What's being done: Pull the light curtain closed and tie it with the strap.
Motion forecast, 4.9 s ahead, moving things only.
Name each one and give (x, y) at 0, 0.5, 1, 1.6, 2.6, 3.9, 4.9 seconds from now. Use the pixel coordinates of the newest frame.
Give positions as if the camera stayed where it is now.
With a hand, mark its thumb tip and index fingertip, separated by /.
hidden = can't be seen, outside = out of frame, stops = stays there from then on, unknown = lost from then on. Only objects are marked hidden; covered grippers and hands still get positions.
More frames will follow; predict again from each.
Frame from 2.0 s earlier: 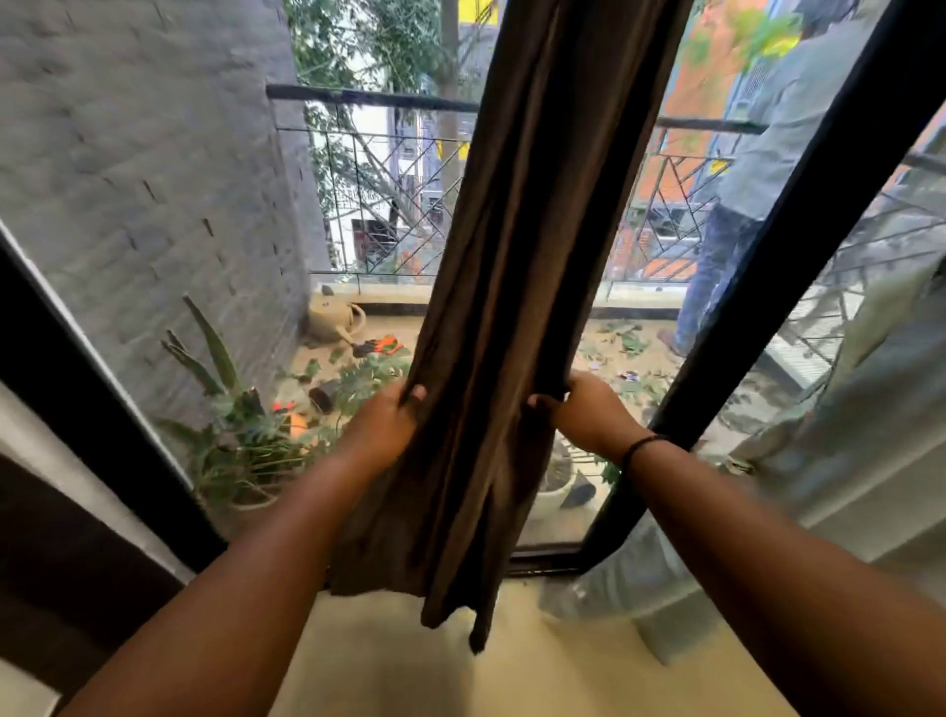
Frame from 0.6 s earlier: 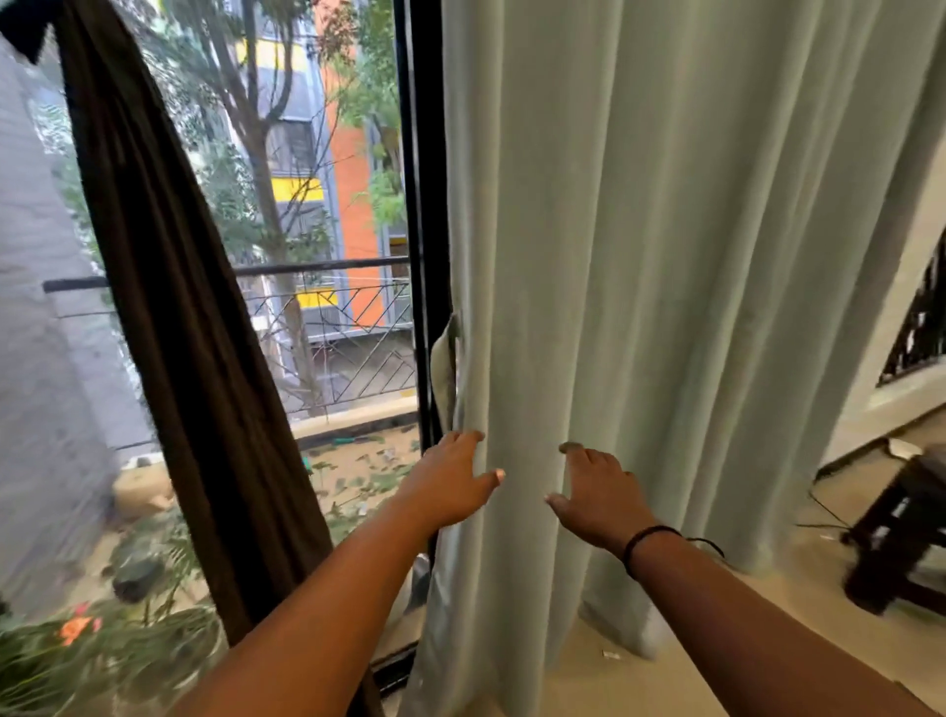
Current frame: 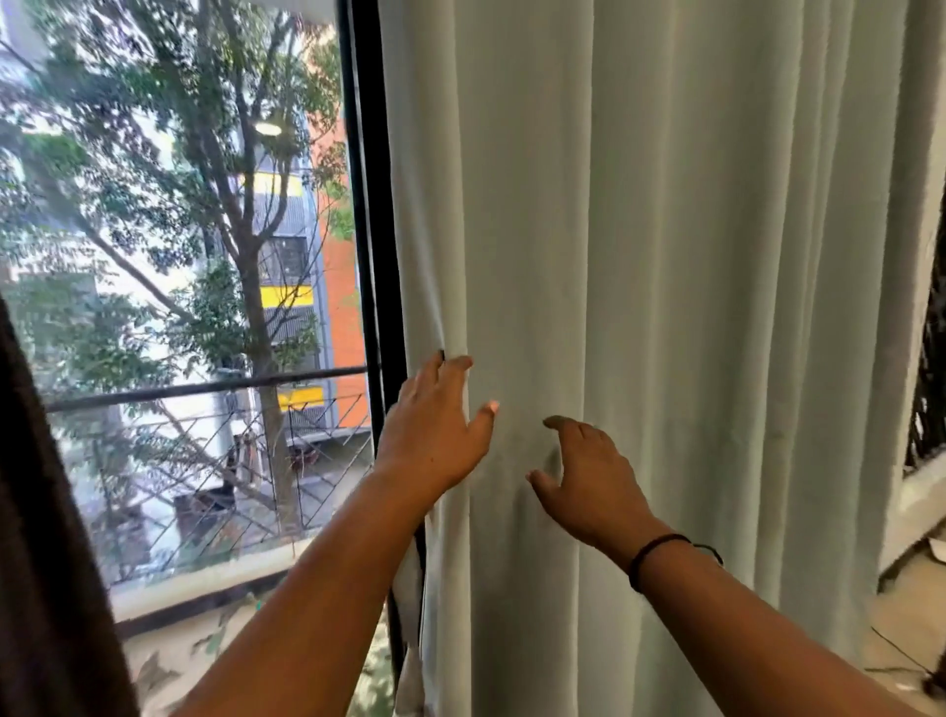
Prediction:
light grey-green curtain: (576, 355) (576, 355) (655, 20) (639, 57) (693, 80) (624, 37) (762, 92)
left hand: (496, 398)/(470, 349) (509, 121)/(487, 63) outside outside outside outside outside
right hand: (525, 465)/(546, 410) (552, 175)/(573, 119) outside outside outside outside outside

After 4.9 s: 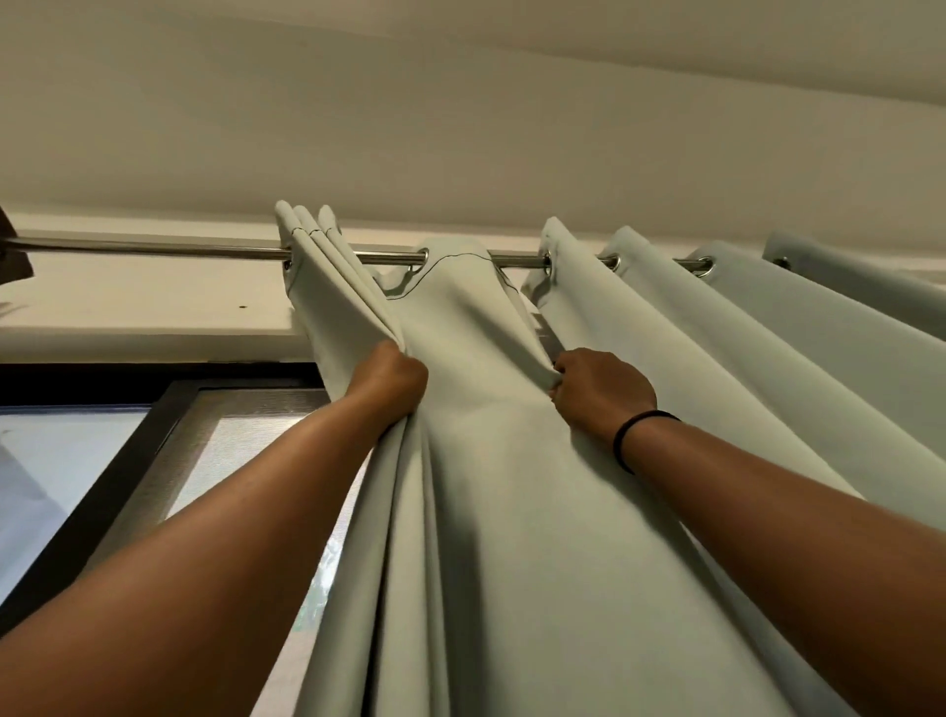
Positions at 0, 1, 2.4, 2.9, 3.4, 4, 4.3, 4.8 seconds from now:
light grey-green curtain: (495, 488) (202, 497) outside outside outside hidden hidden hidden
left hand: (401, 370)/(397, 360) (182, 354)/(189, 370) outside unknown
right hand: (564, 380)/(556, 376) (187, 383)/(190, 385) outside/(243, 713) unknown

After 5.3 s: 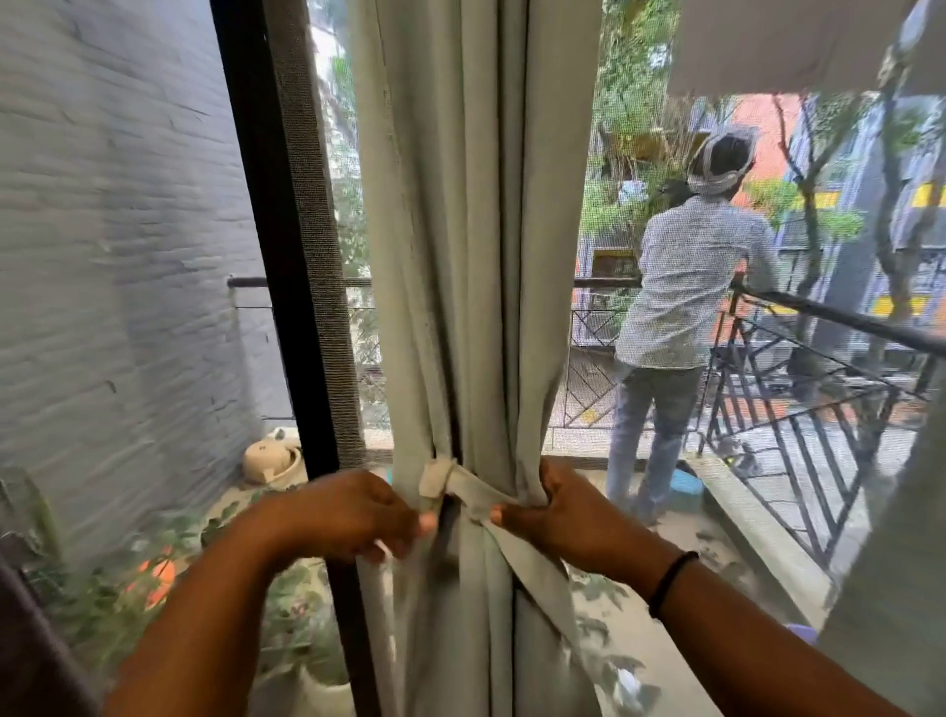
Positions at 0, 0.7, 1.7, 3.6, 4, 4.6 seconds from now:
light grey-green curtain: (476, 362) (524, 377) (518, 383) (510, 383) (471, 371) (421, 354)
light fabric curtain strap: (503, 525) (528, 509) (551, 546) (426, 539) (413, 530) (390, 514)
left hand: (446, 514)/(419, 534) (575, 542)/(540, 483) (563, 546)/(563, 534) (534, 471)/(542, 487) unknown
right hand: (485, 507)/(482, 476) (541, 525)/(528, 520) (556, 586)/(562, 570) (592, 443)/(577, 476) unknown

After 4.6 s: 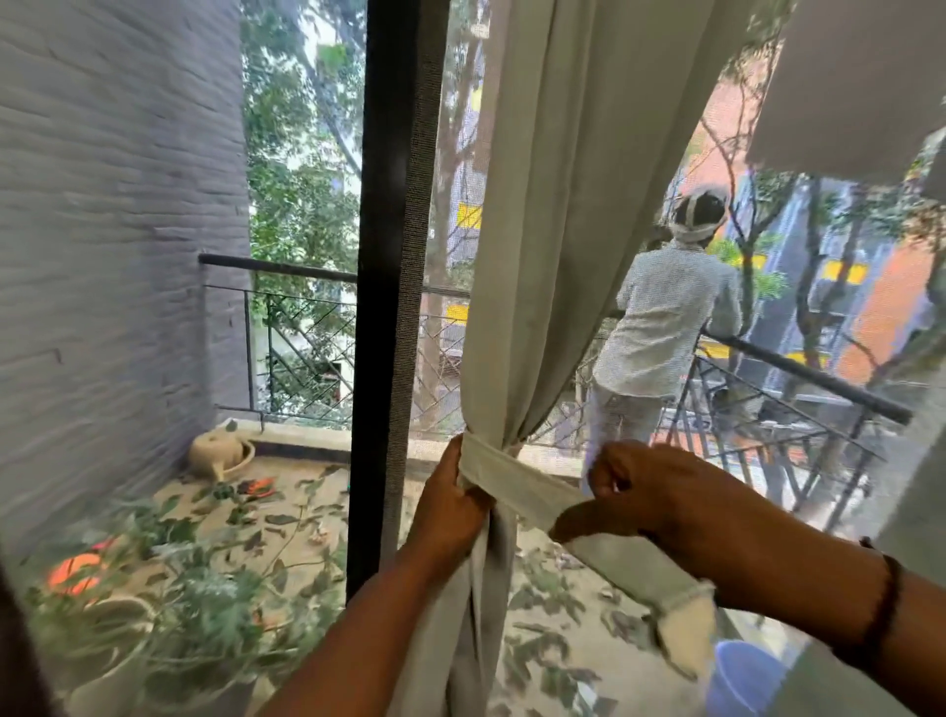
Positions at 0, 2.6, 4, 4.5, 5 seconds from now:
light grey-green curtain: (525, 362) (643, 418) (662, 363) (636, 308) (676, 352)
light fabric curtain strap: (554, 510) (603, 543) (673, 514) (653, 465) (708, 526)
left hand: (497, 470)/(499, 442) (647, 623)/(669, 563) (611, 517)/(571, 478) (692, 412)/(646, 392) (758, 441)/(667, 443)
right hand: (572, 536)/(547, 551) (638, 470)/(644, 452) (667, 486)/(670, 429) (612, 518)/(634, 438) (698, 466)/(683, 472)

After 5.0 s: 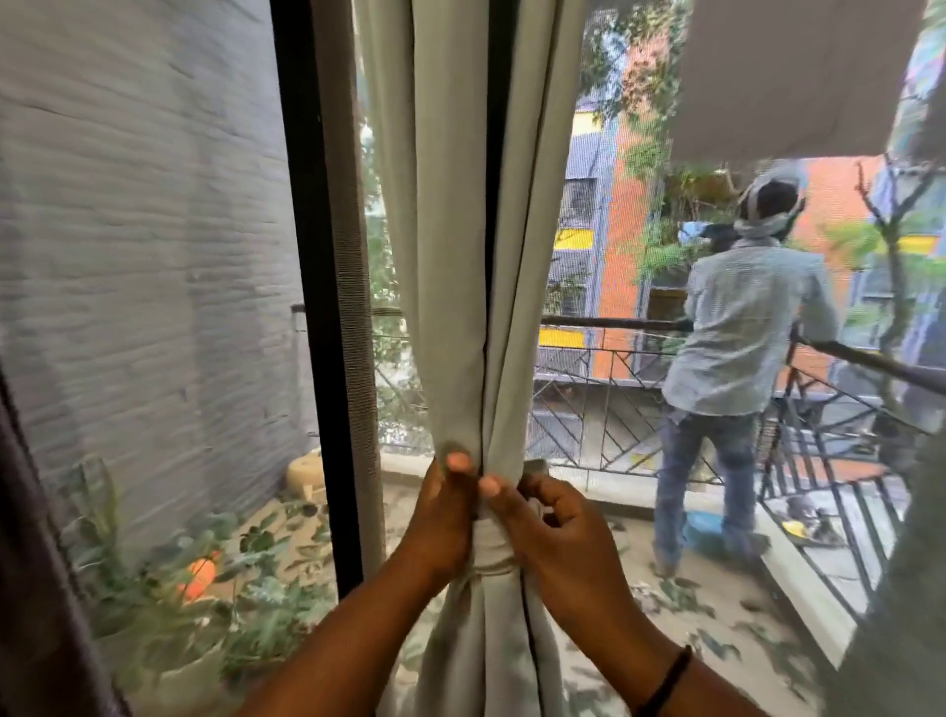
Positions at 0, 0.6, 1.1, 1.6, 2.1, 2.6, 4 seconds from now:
light grey-green curtain: (473, 370) (427, 380) (429, 378) (485, 344) (530, 311) (472, 389) (426, 436)
light fabric curtain strap: (492, 547) (407, 556) (409, 542) (478, 562) (533, 518) (497, 525) (441, 587)
left hand: (498, 457)/(511, 462) (405, 408)/(401, 388) (394, 417)/(359, 399) (497, 419)/(442, 385) (564, 443)/(546, 405) (501, 500)/(488, 454) (410, 579)/(455, 550)
right hand: (489, 484)/(481, 490) (431, 479)/(422, 475) (476, 460)/(463, 515) (487, 493)/(488, 453) (526, 482)/(529, 441) (535, 505)/(540, 466) (515, 488)/(521, 470)

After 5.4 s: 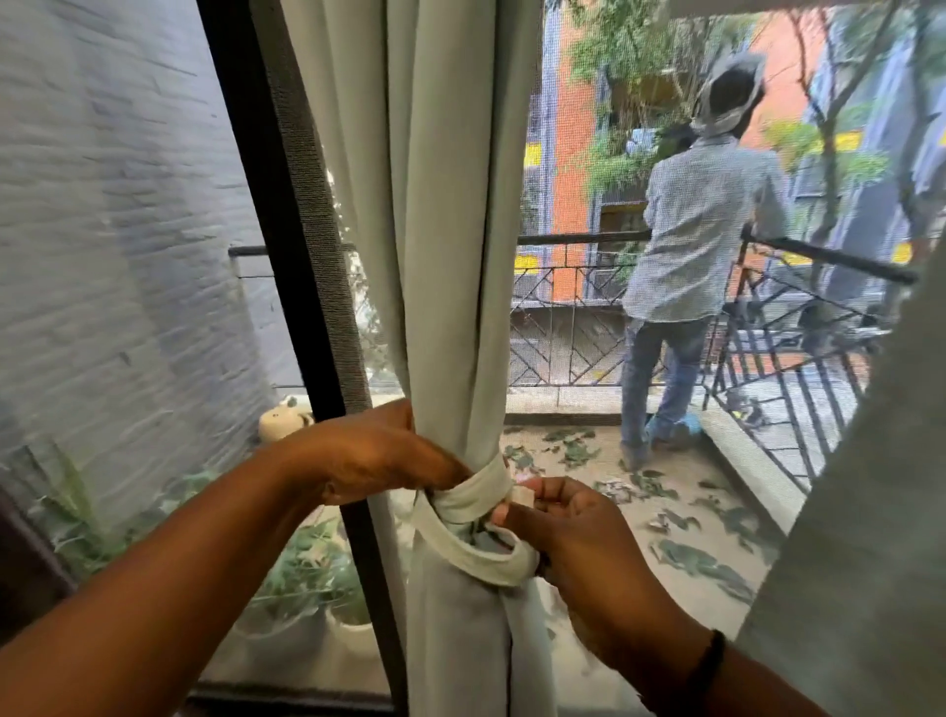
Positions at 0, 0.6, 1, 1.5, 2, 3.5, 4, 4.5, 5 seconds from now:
light grey-green curtain: (455, 370) (419, 348) (437, 329) (505, 317) (472, 327) (427, 317) (457, 315) (491, 322) (461, 320)
light fabric curtain strap: (473, 525) (433, 492) (460, 477) (545, 439) (525, 425) (429, 477) (492, 422) (535, 416) (514, 370)
left hand: (462, 498)/(485, 436) (438, 466)/(462, 431) (467, 459)/(480, 434) (555, 422)/(562, 408) (511, 408)/(519, 391) (438, 440)/(448, 397) (490, 434)/(491, 410) (536, 384)/(501, 353) (526, 400)/(460, 346)
right hand: (488, 516)/(505, 496) (450, 463)/(462, 470) (479, 451)/(487, 456) (549, 414)/(520, 416) (560, 409)/(504, 396) (439, 443)/(444, 437) (562, 363)/(580, 373) (539, 389)/(510, 390) (505, 382)/(502, 382)

